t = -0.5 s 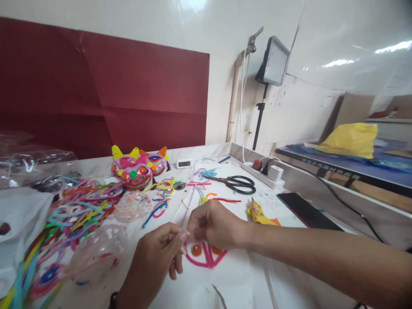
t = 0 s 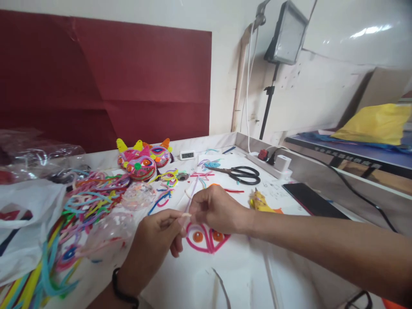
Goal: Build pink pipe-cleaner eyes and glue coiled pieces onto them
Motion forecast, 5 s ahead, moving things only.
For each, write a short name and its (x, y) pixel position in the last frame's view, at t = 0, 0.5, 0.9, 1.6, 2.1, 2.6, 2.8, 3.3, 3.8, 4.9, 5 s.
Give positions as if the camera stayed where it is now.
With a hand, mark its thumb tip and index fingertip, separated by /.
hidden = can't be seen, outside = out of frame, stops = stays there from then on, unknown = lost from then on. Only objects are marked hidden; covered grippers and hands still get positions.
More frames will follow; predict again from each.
short pale pink pipe cleaner: (186, 215) (191, 215) (203, 204) (206, 206) (194, 219) (194, 223) (194, 225) (193, 230) (192, 231) (195, 226) (193, 227)
left hand: (188, 216)/(188, 226) (188, 213)/(190, 222) (183, 234)/(188, 229) (187, 238)/(190, 234) (185, 238)/(191, 237) (183, 237)/(192, 236) (183, 237)/(191, 237) (182, 236)/(190, 232) (185, 238)/(193, 240) stops
right hand: (196, 219)/(194, 221) (202, 218)/(200, 215) (212, 207)/(209, 206) (213, 206)/(211, 206) (207, 214)/(204, 218) (204, 218)/(202, 223) (204, 219)/(202, 224) (202, 225)/(202, 228) (200, 228)/(201, 230) (211, 229)/(209, 233) (209, 232)/(209, 235)

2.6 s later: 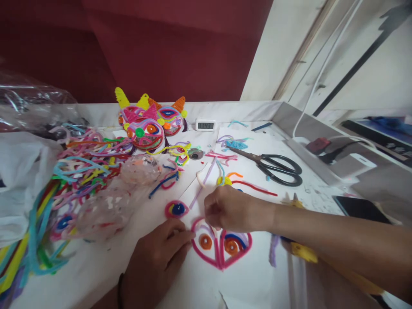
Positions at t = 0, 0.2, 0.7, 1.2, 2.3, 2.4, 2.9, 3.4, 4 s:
short pale pink pipe cleaner: (202, 223) (202, 225) (199, 232) (198, 233) (203, 229) (201, 230) (202, 228) (199, 231) (199, 231)
left hand: (187, 240)/(197, 240) (186, 240)/(196, 240) (185, 239)/(196, 236) (189, 245)/(198, 246) (190, 245)/(197, 244) (189, 245)/(198, 244) (189, 246)/(198, 243) (190, 246)/(198, 244) (194, 247)/(200, 244)
right hand: (216, 221)/(212, 226) (216, 221)/(212, 225) (213, 229)/(211, 231) (209, 231)/(209, 233) (224, 239)/(219, 242) (220, 241)/(219, 244) (220, 226)/(216, 236) (218, 233)/(212, 240) (215, 232)/(213, 235)

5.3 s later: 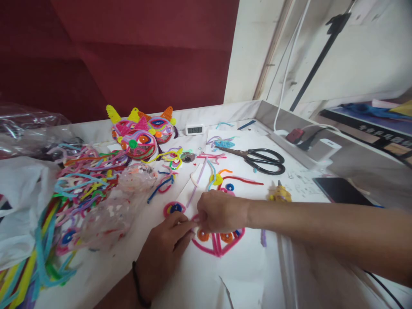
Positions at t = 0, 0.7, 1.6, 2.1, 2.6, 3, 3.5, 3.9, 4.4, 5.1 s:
short pale pink pipe cleaner: (196, 224) (194, 223) (186, 221) (183, 224) (190, 217) (191, 214) (195, 221) (195, 224) (195, 227) (195, 228)
left hand: (191, 231)/(202, 228) (189, 227)/(195, 231) (185, 224)/(190, 229) (184, 225)/(189, 218) (181, 222)/(190, 221) (192, 217)/(190, 212) (186, 228)/(194, 231) (189, 234)/(197, 230) (191, 235)/(200, 231) (190, 235)/(193, 239)
right hand: (204, 232)/(207, 225) (201, 228)/(202, 225) (192, 228)/(191, 232) (191, 221)/(187, 221) (200, 214)/(196, 214) (200, 220)/(198, 217) (210, 223)/(209, 227) (205, 224)/(205, 226) (203, 224)/(204, 227) (208, 223)/(204, 229)

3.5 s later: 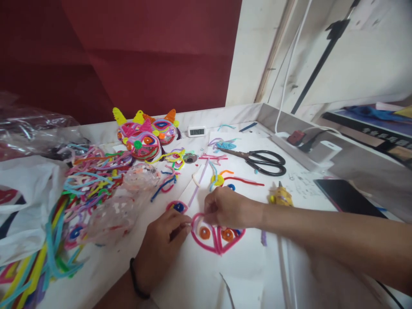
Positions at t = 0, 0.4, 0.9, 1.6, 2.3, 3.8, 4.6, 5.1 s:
left hand: (188, 225)/(195, 229) (191, 231)/(198, 228) (193, 232)/(201, 229) (192, 233)/(195, 237) (190, 233)/(195, 238) (188, 236)/(194, 241) (189, 239)/(195, 238) (191, 235)/(194, 239)

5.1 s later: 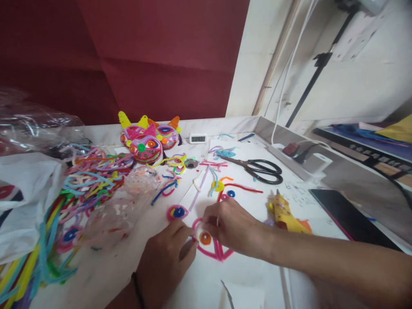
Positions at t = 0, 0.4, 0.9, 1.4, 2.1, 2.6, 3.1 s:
yellow hot glue gun: (285, 216) (285, 216) (285, 216) (285, 216) (285, 216) (285, 216) (292, 226)
short pale pink pipe cleaner: (198, 228) (199, 228) (200, 226) (200, 226) (197, 230) (191, 219) (191, 216)
left hand: (192, 240)/(195, 245) (193, 238)/(195, 243) (194, 239)/(202, 232) (193, 239)/(202, 230) (192, 235)/(196, 238) (190, 223)/(189, 223) (190, 222)/(188, 220)
right hand: (211, 227)/(208, 232) (214, 227)/(208, 232) (213, 227)/(215, 237) (213, 229)/(213, 235) (210, 232)/(207, 235) (295, 187)/(288, 191) (321, 243)/(294, 218)

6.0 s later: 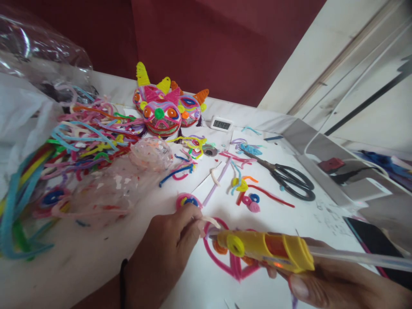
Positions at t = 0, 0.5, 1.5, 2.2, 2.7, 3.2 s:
yellow hot glue gun: hidden (265, 249) (265, 249) (274, 246) (271, 246) (268, 247)

